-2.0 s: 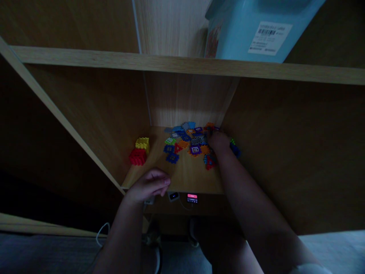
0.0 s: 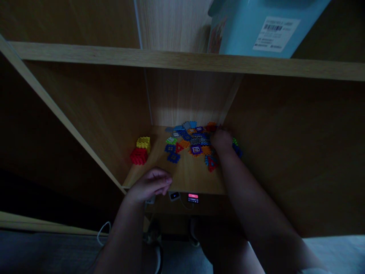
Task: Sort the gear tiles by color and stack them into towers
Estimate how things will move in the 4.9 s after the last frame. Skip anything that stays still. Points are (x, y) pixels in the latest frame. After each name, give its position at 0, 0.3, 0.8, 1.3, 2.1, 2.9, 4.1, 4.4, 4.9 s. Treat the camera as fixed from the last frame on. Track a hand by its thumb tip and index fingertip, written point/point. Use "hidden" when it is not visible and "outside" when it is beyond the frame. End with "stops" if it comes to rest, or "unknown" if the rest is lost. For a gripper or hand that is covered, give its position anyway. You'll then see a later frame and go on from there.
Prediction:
red square gear tile: (212, 129) (212, 129) (209, 126) (211, 121) (164, 149) (163, 150) (158, 151) (161, 151) (150, 148)
red square gear tile: hidden hidden hidden (212, 122) (163, 154) (161, 154) (160, 161) (161, 163) (158, 203)
left hand: (172, 179)/(162, 193) (172, 179)/(162, 193) (172, 179)/(163, 193) (173, 179)/(164, 193) (166, 155)/(161, 151) (163, 153)/(161, 154) (160, 151)/(161, 158) (159, 149)/(162, 159) (157, 188)/(158, 206)
right hand: (215, 133)/(219, 130) (213, 131)/(215, 123) (203, 129)/(211, 128) (211, 120)/(215, 124) (166, 153)/(166, 155) (166, 149)/(166, 152) (165, 160)/(164, 148) (165, 157)/(168, 148) (151, 153)/(162, 149)

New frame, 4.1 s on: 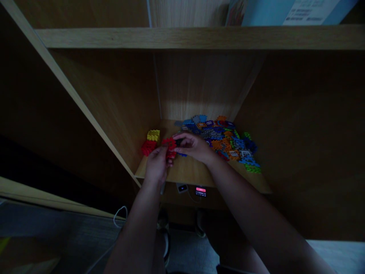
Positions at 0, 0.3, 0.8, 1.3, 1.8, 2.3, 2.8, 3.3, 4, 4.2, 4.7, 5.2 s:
red square gear tile: (169, 143) (171, 143) (161, 140) (150, 144) stops
red square gear tile: (171, 153) (171, 155) (169, 192) (169, 192) (169, 192) (170, 191) (172, 186) (183, 170) (181, 176) (181, 175) (172, 148) (167, 144)
left hand: (171, 143)/(171, 150) (169, 141)/(172, 151) (169, 178)/(168, 195) (170, 181)/(169, 194) (170, 180)/(169, 193) (171, 180)/(169, 192) (170, 178)/(172, 186) (184, 169)/(188, 154) (181, 176)/(191, 166) (181, 176)/(190, 167) (169, 147)/(170, 140) (166, 146)/(164, 140)
right hand: (175, 152)/(174, 141) (175, 149)/(178, 140) (162, 145)/(172, 141) (151, 151)/(161, 146) (150, 151)/(159, 146) (150, 151)/(158, 147) (153, 150)/(161, 145) (171, 135)/(166, 137) (160, 140)/(157, 138) (160, 140)/(157, 138) (184, 129)/(179, 131) (178, 139)/(172, 137)

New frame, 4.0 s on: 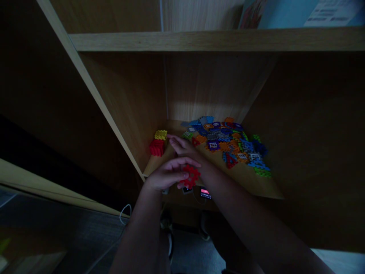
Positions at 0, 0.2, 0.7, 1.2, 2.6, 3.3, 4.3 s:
red square gear tile: (190, 176) (190, 175) (180, 148) (176, 144) (164, 145) (173, 134) (157, 143)
left hand: (191, 175)/(200, 167) (191, 176)/(199, 168) (177, 147)/(178, 140) (175, 146)/(173, 140) (163, 146)/(157, 146) (169, 150)/(173, 163) (190, 176)/(175, 193)
right hand: (169, 139)/(165, 137) (169, 139)/(165, 138) (192, 129)/(187, 132) (186, 140)/(180, 137) (174, 150)/(169, 138) (175, 140)/(179, 134) (159, 150)/(162, 143)

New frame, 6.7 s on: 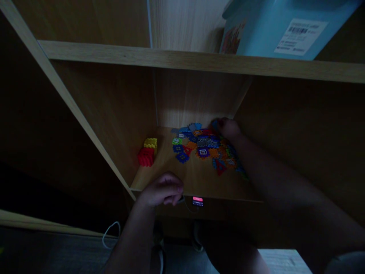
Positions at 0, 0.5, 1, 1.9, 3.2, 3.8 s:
red square gear tile: (219, 126) (205, 128) (180, 147) (173, 153) (170, 152) (148, 149)
left hand: (184, 190)/(173, 203) (186, 183)/(176, 198) (179, 156)/(177, 158) (174, 155)/(169, 158) (163, 152)/(168, 159) (176, 189)/(173, 212)
right hand: (217, 124)/(219, 123) (205, 129)/(205, 129) (185, 147)/(180, 149) (177, 152)/(178, 149) (175, 158)/(181, 148) (149, 155)/(158, 150)

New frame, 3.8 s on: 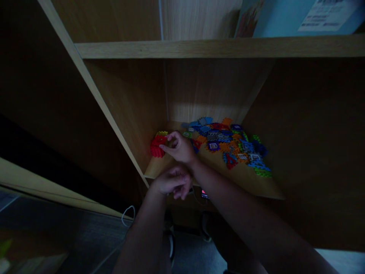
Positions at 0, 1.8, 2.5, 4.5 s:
left hand: (186, 176)/(183, 197) (188, 176)/(185, 195) (189, 176)/(186, 196) (191, 177)/(188, 192)
right hand: (161, 146)/(169, 141) (216, 120)/(219, 120) (215, 128)/(214, 124) (217, 117)/(221, 120)

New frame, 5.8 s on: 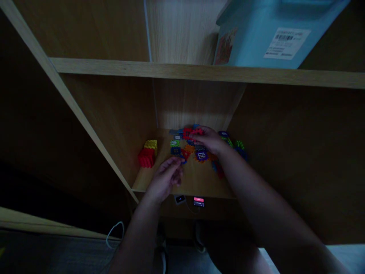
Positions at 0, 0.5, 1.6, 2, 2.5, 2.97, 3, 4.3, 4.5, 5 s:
red square gear tile: (196, 132) (184, 147) (179, 154) (181, 158) (174, 153) (176, 150) (177, 148) (144, 154) stops
red square gear tile: (188, 133) (172, 156) (174, 158) (175, 160) (169, 156) (172, 159) (174, 159) (181, 205) (181, 204) (177, 166)
left hand: (180, 160)/(182, 163) (175, 155)/(173, 160) (176, 156)/(174, 163) (180, 157)/(177, 165) (172, 157)/(167, 163) (174, 159)/(171, 163) (176, 160)/(173, 164) (181, 199)/(179, 206) (181, 199)/(177, 205) (174, 165)/(176, 167)
right hand: (190, 136)/(193, 134) (181, 149)/(179, 149) (179, 152)/(177, 148) (179, 153)/(177, 151) (180, 160)/(178, 149) (182, 155)/(183, 149) (182, 154)/(183, 148) (146, 159)/(150, 154) (145, 160)/(150, 155) (176, 139)/(176, 142)

